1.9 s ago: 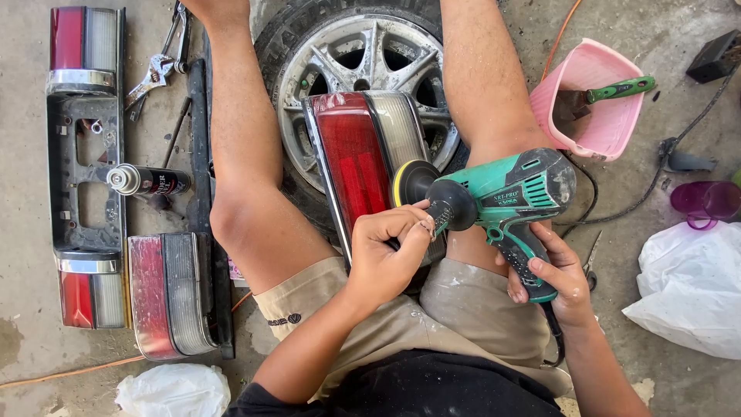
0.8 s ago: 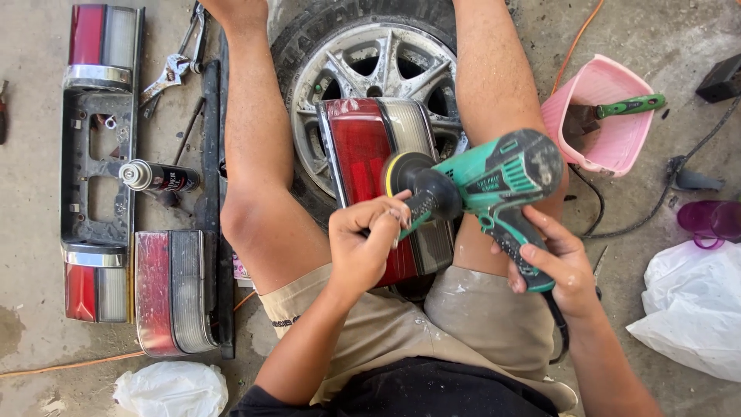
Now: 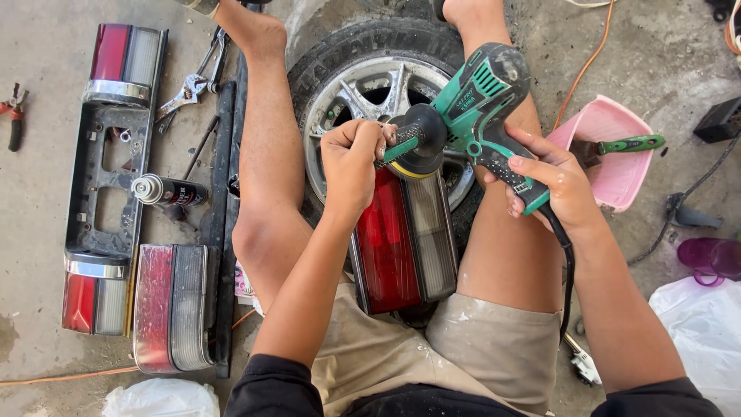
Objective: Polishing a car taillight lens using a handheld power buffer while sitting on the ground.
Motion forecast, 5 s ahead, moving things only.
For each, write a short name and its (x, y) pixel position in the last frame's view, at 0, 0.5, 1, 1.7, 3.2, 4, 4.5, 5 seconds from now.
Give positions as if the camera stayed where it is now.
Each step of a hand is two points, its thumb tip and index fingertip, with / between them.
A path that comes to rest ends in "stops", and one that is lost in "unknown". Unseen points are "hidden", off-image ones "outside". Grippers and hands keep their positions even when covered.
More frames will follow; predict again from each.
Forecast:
left hand: (381, 135)/(381, 161) (364, 150)/(359, 179) (350, 150)/(346, 173) (275, 161)/(270, 196) (302, 154)/(298, 187) (257, 171)/(255, 204) (295, 158)/(290, 189) (285, 166)/(282, 199)
right hand: (513, 162)/(506, 125) (502, 163)/(493, 121) (486, 159)/(477, 116) (410, 148)/(399, 107) (442, 149)/(428, 106) (390, 150)/(373, 109) (431, 147)/(417, 106) (421, 151)/(406, 110)

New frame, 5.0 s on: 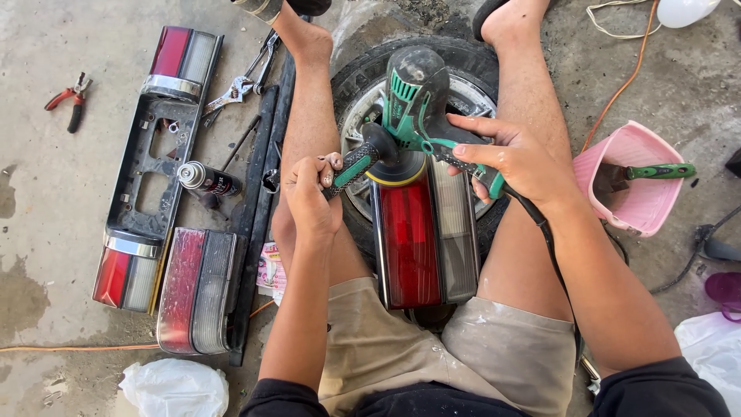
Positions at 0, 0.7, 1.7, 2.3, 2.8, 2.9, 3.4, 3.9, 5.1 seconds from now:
left hand: (327, 159)/(322, 188) (322, 209)/(322, 239) (338, 303)/(341, 334) (348, 283)/(348, 312) (351, 210)/(352, 233) (354, 194)/(355, 217) (358, 168)/(359, 190) (359, 238)/(362, 262) (369, 310)/(369, 343)
right hand: (457, 153)/(445, 115) (448, 198)/(435, 154) (474, 305)/(467, 264) (488, 283)/(478, 242) (489, 195)/(475, 156) (489, 180)/(474, 142) (492, 154)/(476, 120) (494, 221)/(481, 179) (504, 305)/(492, 272)

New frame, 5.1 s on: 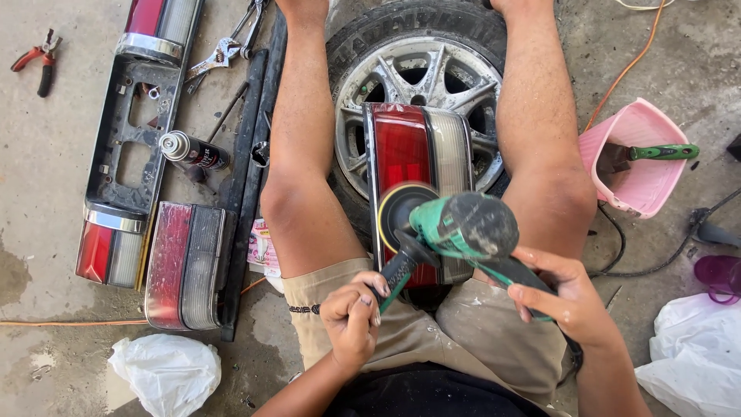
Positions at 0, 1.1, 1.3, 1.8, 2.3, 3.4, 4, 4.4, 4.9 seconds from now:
left hand: (369, 294)/(369, 328) (360, 127)/(360, 152) (345, 134)/(345, 156) (315, 180)/(324, 209) (324, 250)/(336, 278) (341, 280)/(352, 307) (338, 230)/(352, 258) (333, 179)/(342, 204) (333, 186)/(343, 210)
right hand: (509, 291)/(498, 256) (504, 109)/(487, 77) (487, 106)/(473, 70) (451, 144)/(431, 100) (463, 214)/(445, 169) (475, 238)/(454, 198) (473, 182)/(450, 141) (466, 131)/(445, 94) (466, 130)/(442, 95)

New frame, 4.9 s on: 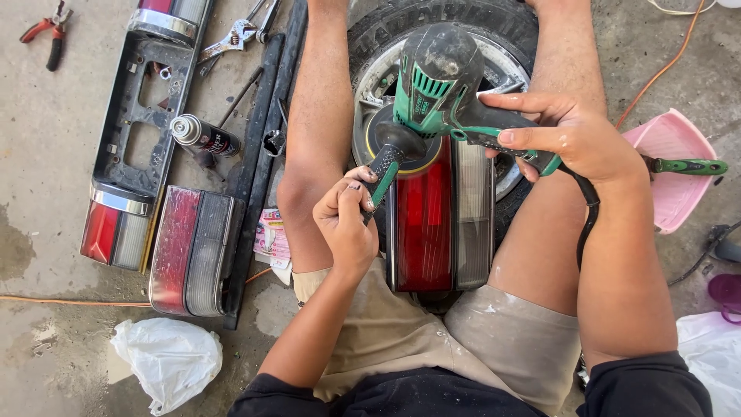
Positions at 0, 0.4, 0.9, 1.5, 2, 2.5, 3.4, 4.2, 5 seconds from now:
left hand: (356, 189)/(365, 216) (350, 217)/(361, 245) (358, 275)/(369, 303) (389, 349)/(387, 372) (424, 382)/(407, 398) (442, 353)/(422, 374) (456, 269)/(437, 302) (455, 174)/(427, 208) (392, 138)/(395, 173)
right hand: (502, 139)/(477, 100) (495, 172)/(472, 127) (496, 232)/(473, 186) (514, 300)/(494, 256) (542, 322)/(526, 279) (558, 282)/(539, 249) (570, 202)/(544, 176) (575, 118)/(545, 89) (521, 77)/(491, 49)

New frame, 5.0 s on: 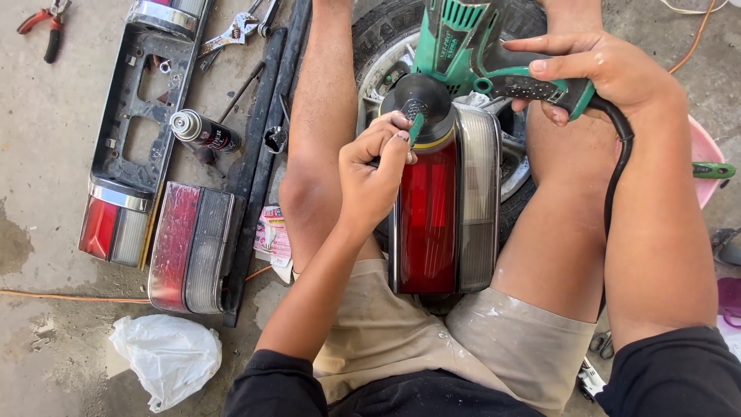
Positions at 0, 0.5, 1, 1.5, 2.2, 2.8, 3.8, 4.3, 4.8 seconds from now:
left hand: (400, 136)/(403, 172) (387, 168)/(393, 201) (395, 216)/(394, 246) (399, 251)/(396, 282) (414, 305)/(411, 332) (421, 348)/(409, 368) (422, 398)/(399, 410) outside outside
right hand: (533, 76)/(502, 46) (515, 90)/(483, 59) (517, 126)/(482, 90) (514, 164)/(476, 130) (521, 223)/(489, 190) (524, 277)/(495, 240) (524, 347)/(503, 303) (524, 365)/(504, 319) (541, 376)/(525, 329)

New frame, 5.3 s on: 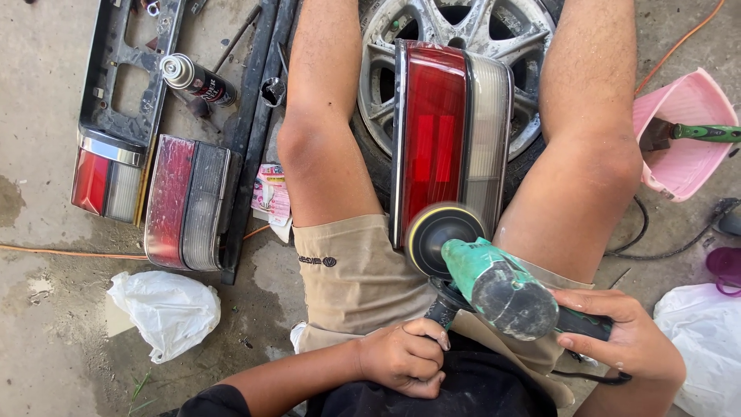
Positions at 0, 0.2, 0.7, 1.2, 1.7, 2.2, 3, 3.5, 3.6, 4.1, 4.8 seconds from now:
left hand: (445, 377)/(425, 375) (437, 370)/(416, 370) (426, 366)/(405, 370) (439, 357)/(414, 364) (472, 301)/(435, 317) (476, 251)/(432, 265) (484, 122)/(443, 140) (480, 77)/(446, 90) (473, 75)/(441, 84) (459, 52)/(423, 67) (455, 130)/(417, 149)
right hand: (558, 340)/(548, 297) (546, 333)/(532, 291) (532, 330)/(514, 289) (550, 320)/(538, 279) (584, 241)/(566, 229) (590, 199)/(573, 158) (608, 82)/(591, 45) (614, 37)/(590, 3) (612, 29)/outside (599, 4)/outside (592, 71)/(564, 38)

